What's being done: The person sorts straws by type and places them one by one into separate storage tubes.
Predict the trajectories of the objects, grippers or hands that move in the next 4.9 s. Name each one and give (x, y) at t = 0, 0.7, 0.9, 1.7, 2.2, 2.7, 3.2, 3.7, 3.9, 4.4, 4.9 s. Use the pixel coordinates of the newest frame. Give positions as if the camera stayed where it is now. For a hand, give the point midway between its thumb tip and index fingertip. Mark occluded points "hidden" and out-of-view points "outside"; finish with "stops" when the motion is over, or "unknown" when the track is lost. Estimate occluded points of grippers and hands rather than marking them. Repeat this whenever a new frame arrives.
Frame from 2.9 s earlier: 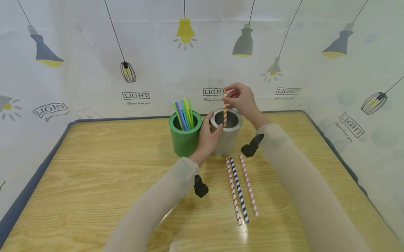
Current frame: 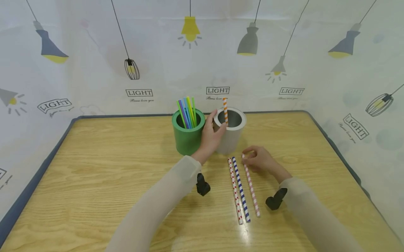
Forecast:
pink-and-white striped straw: (251, 185) (253, 185) (255, 186) (255, 164) (256, 138) (255, 112) (245, 92) (237, 97) (236, 102) (232, 112) (230, 112)
right hand: (241, 156) (242, 157) (243, 157) (246, 136) (251, 110) (251, 83) (244, 61) (237, 69) (235, 80) (230, 98) (228, 102)

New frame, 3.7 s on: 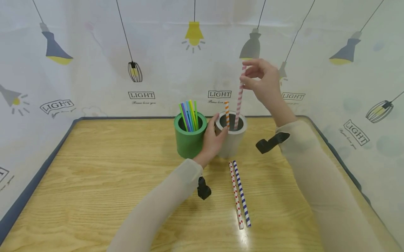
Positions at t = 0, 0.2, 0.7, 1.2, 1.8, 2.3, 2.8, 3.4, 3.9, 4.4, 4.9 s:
pink-and-white striped straw: (240, 101) (238, 106) (234, 116) (232, 116) stops
right hand: (239, 73) (237, 84) (232, 101) (230, 106) (230, 104) (238, 110) (246, 121) (245, 141) (237, 157) (233, 162) (234, 164)

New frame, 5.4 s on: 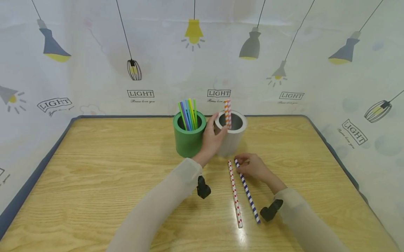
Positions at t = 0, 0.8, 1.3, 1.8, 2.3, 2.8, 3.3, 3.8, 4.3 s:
blue-and-white striped straw: (247, 191) (257, 159) (255, 135) (254, 108) (249, 90) (239, 105) (235, 113) (234, 115) (232, 115)
right hand: (235, 162) (251, 130) (252, 106) (252, 79) (250, 62) (240, 80) (234, 99) (233, 104) (232, 104)

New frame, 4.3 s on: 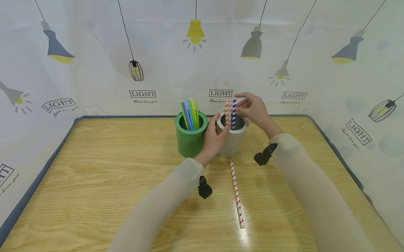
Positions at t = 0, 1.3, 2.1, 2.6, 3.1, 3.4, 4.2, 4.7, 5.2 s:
white straw with red hearts: (237, 194) (237, 194) (237, 194) (237, 193) (242, 193) (245, 191) (258, 160) (257, 143) (257, 116)
right hand: (234, 104) (247, 137) (231, 162) (229, 163) (230, 163) (232, 160) (250, 130) (252, 114) (254, 87)

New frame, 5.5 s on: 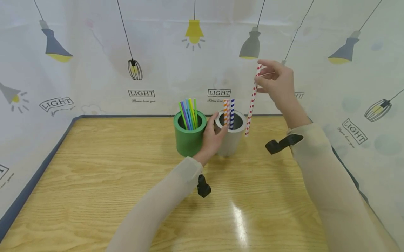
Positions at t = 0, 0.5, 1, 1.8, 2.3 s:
white straw with red hearts: (252, 102) (251, 91) (242, 106) (237, 115) (235, 114)
right hand: (254, 73) (254, 63) (243, 85) (235, 103) (234, 104)

